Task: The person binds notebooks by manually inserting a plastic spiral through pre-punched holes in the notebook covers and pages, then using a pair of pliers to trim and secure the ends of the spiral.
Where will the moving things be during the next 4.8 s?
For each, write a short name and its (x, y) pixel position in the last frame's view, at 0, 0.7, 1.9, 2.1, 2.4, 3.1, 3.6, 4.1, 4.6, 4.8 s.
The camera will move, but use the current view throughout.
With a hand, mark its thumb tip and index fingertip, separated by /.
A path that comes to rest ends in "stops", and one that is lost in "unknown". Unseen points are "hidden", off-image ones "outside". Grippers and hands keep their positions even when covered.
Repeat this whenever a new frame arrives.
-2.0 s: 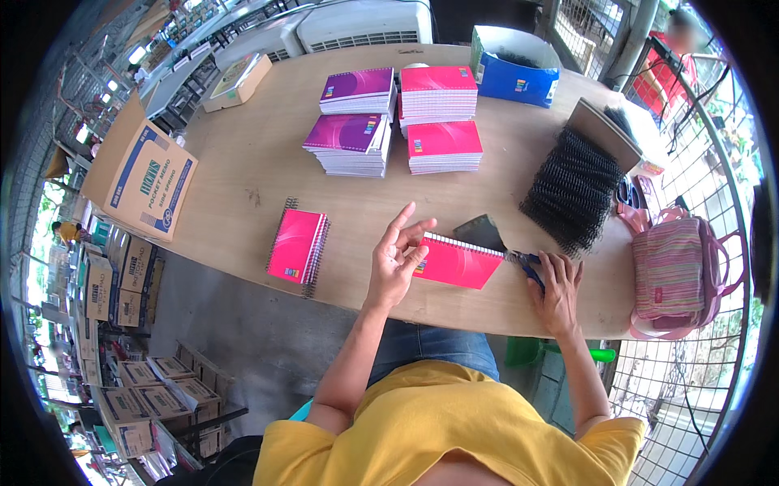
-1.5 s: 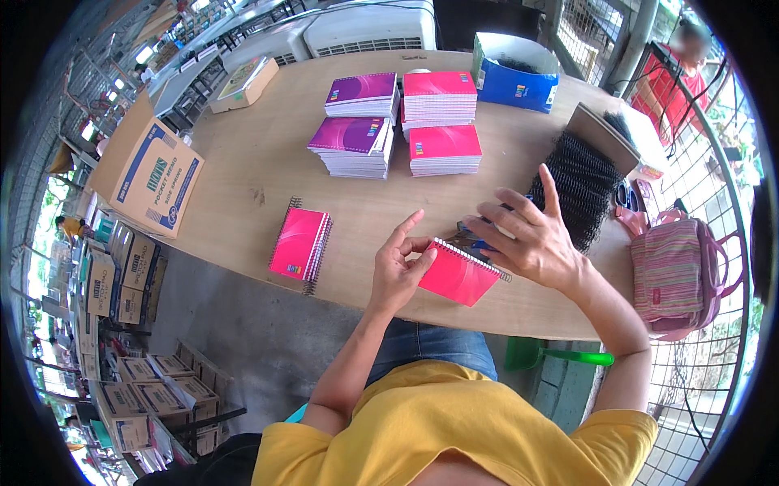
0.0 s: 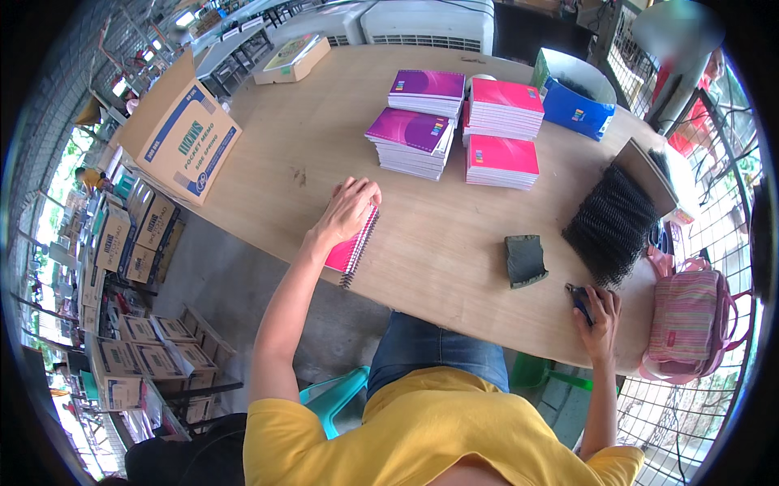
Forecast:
pink notebook: (503, 154) (492, 153) (518, 266) (507, 266) (500, 259) (505, 261) stops
blue-handled pliers: (581, 301) (603, 299) stops
dark rubber pad: (525, 260) (522, 253) (429, 213) stops
black spiral coil: hidden hidden hidden hidden hidden hidden (595, 262) (561, 272) (552, 268) (554, 267)
left hand: (368, 201)/(375, 199) (521, 289)/(540, 266) (503, 264)/(499, 251) (495, 263)/(490, 253) (491, 260)/(481, 249) (499, 263)/(486, 252) (503, 265)/(486, 252) (507, 265)/(487, 248) stops
right hand: (580, 312)/(589, 288) (514, 153)/(525, 156) (522, 280)/(529, 260) (538, 278)/(547, 262) (585, 272)/(587, 265) (589, 272)/(592, 267) (600, 268)/(601, 248) (572, 278)/(566, 266) (554, 267)/(551, 257) (551, 270)/(548, 260)

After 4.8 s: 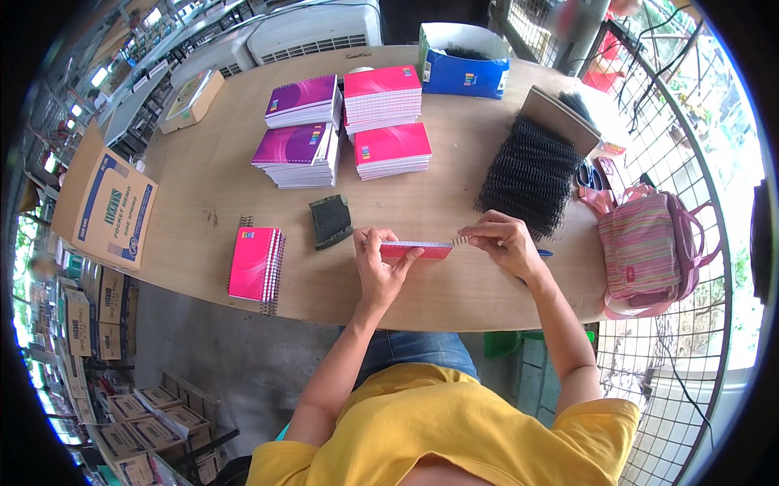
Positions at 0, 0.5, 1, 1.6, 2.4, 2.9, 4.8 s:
pink notebook: (416, 250) (417, 252) (417, 250) (417, 251) (419, 250) (409, 270) (415, 259)
black spiral coil: (472, 239) (470, 245) (474, 240) (471, 240) (466, 241) (478, 279) (459, 254)
left hand: (424, 249)/(392, 240) (426, 251)/(393, 242) (425, 249)/(392, 241) (426, 250)/(393, 241) (427, 248)/(396, 239) (412, 282)/(402, 296) (429, 261)/(395, 248)
right hand: (470, 243)/(463, 234) (468, 250)/(460, 241) (465, 245)/(461, 234) (461, 243)/(455, 234) (462, 246)/(456, 238) (477, 282)/(471, 275) (454, 261)/(452, 247)

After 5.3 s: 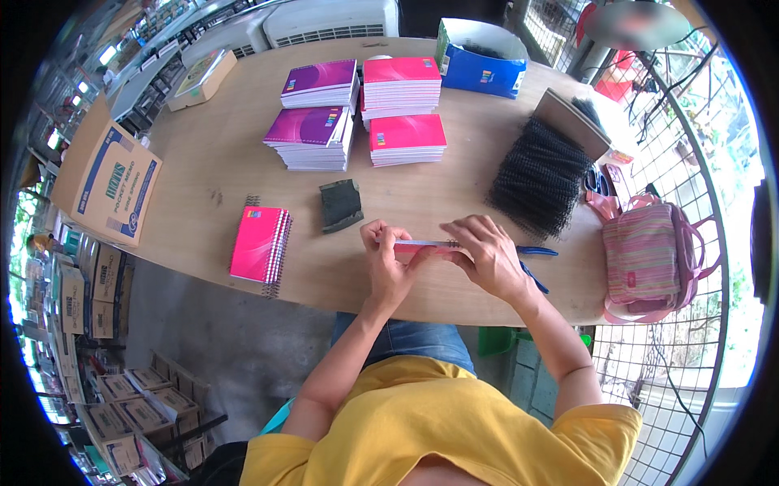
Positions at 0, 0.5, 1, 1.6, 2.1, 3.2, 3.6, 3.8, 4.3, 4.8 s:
pink notebook: (424, 248) (425, 259) (421, 257) (430, 257) (431, 257) (428, 257) (424, 258) (422, 253) (427, 259) (418, 265)
blue-handled pliers: (531, 261) (531, 261) (531, 261) (531, 261) (531, 261) (531, 261) (516, 263) (519, 270) (450, 220) (411, 226)
dark rubber pad: (341, 205) (341, 205) (454, 242) (450, 243) (445, 242) (420, 225) stops
black spiral coil: (460, 245) (472, 260) (474, 264) (477, 267) (460, 270) (443, 248) (439, 246) (437, 236) (432, 237) (433, 245)
left hand: (435, 249)/(405, 235) (436, 261)/(410, 248) (435, 261)/(402, 242) (445, 262)/(410, 239) (411, 245)/(405, 236) (395, 239)/(379, 213) (393, 239)/(369, 198) (390, 238)/(361, 197) stops
right hand: (453, 252)/(453, 239) (360, 225)/(336, 199) (471, 250)/(455, 243) (465, 238)/(456, 236) (456, 241)/(444, 237) (464, 232)/(461, 205) (512, 279)/(519, 248) (520, 279)/(528, 250) (451, 234)/(443, 204) (436, 234)/(432, 220)

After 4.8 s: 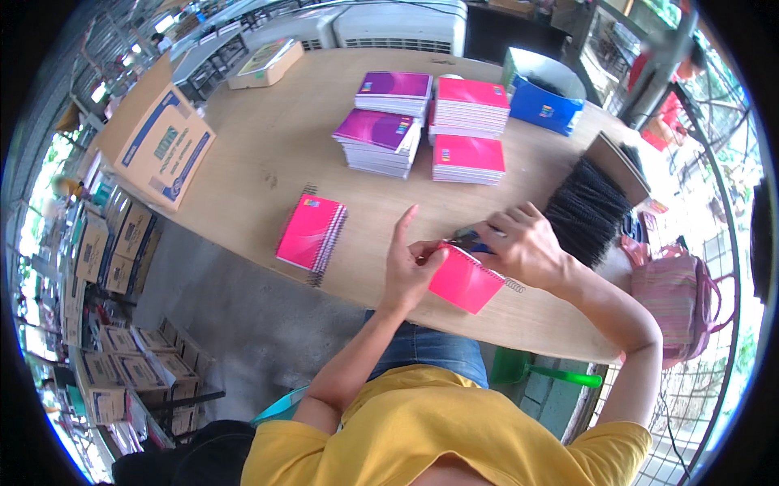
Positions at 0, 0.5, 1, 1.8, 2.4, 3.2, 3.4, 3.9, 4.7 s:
pink notebook: (465, 279) (304, 200) (304, 227) stops
pink notebook: (469, 153) (469, 153) (469, 153) (479, 217) (484, 262) stops
blue-handled pliers: (477, 241) (558, 263) (556, 291) (580, 292) stops
black spiral coil: (481, 264) (283, 190) (291, 210) stops
left hand: (447, 252)/(418, 209) (279, 222)/(271, 201) (295, 235)/(280, 215) (455, 232)/(425, 189) (480, 259)/(471, 247) stops
right hand: (488, 254)/(486, 239) (547, 269)/(554, 249) (554, 294)/(565, 278) (514, 224)/(519, 225) (566, 243)/(570, 234) (533, 269)/(528, 257) (534, 267)/(530, 256) (528, 276)/(525, 266) (518, 273)/(520, 260)

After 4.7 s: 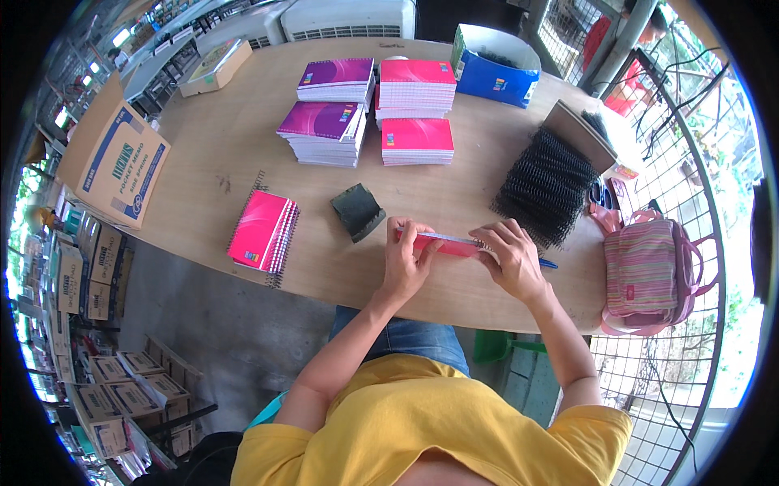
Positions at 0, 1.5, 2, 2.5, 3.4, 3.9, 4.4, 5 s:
pink notebook: (446, 245) (436, 257) (442, 256) (447, 261) (432, 258) (430, 262) (426, 271) (264, 235)
blue-handled pliers: (545, 264) (545, 264) (545, 264) (545, 264) (545, 264) (519, 252) (453, 215) (505, 250)
dark rubber pad: (358, 211) (482, 247) (468, 227) (468, 230) (442, 236) stops
black spiral coil: (489, 247) (483, 270) (480, 268) (469, 262) (449, 253) (450, 255) (447, 261) (350, 240)
left hand: (445, 241)/(429, 230) (448, 260)/(419, 237) (437, 252)/(416, 230) (413, 242)/(409, 233) (406, 240)/(393, 213) (407, 237)/(385, 189) (405, 244)/(384, 197) (276, 183)/(282, 177)
right hand: (481, 251)/(482, 239) (477, 250)/(463, 245) (469, 240)/(458, 234) (463, 233)/(455, 237) (482, 238)/(481, 216) (514, 260)/(524, 225) (452, 235)/(442, 225) (504, 260)/(505, 238)

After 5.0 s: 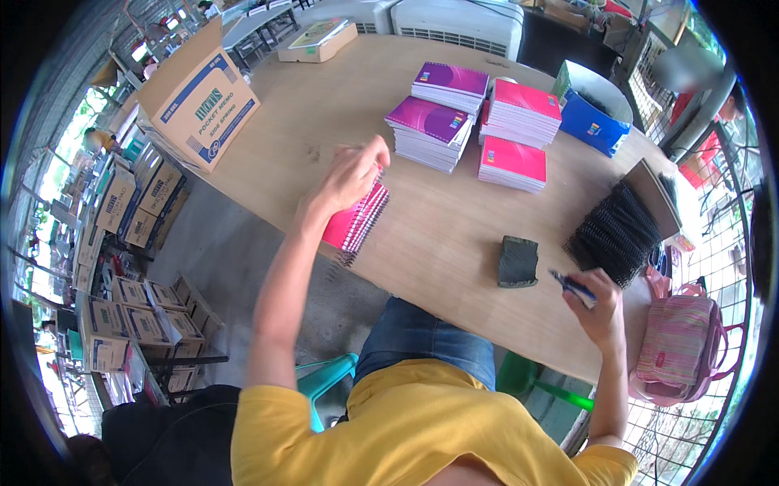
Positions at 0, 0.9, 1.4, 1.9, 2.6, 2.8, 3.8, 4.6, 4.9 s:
pink notebook: (512, 159) (512, 159) (512, 159) (537, 170) (516, 280) stops
blue-handled pliers: (573, 287) (578, 310) stops
dark rubber pad: (517, 261) (517, 261) (517, 261) (471, 221) (444, 212) stops
black spiral coil: (435, 240) (334, 190) (330, 184) stops
left hand: (375, 166)/(383, 163) (314, 167)/(347, 178) (313, 217)/(322, 191) (478, 252)/(479, 226) (512, 280)/(515, 269) (513, 280)/(513, 270) (510, 272)/(507, 260) stops
right hand: (567, 297)/(573, 277) (381, 173)/(402, 182) (524, 168)/(536, 167) (562, 172)/(563, 173) (581, 275)/(587, 263) (585, 271)/(590, 259) (555, 287)/(553, 277) (544, 291)/(548, 275) (538, 290)/(546, 276)

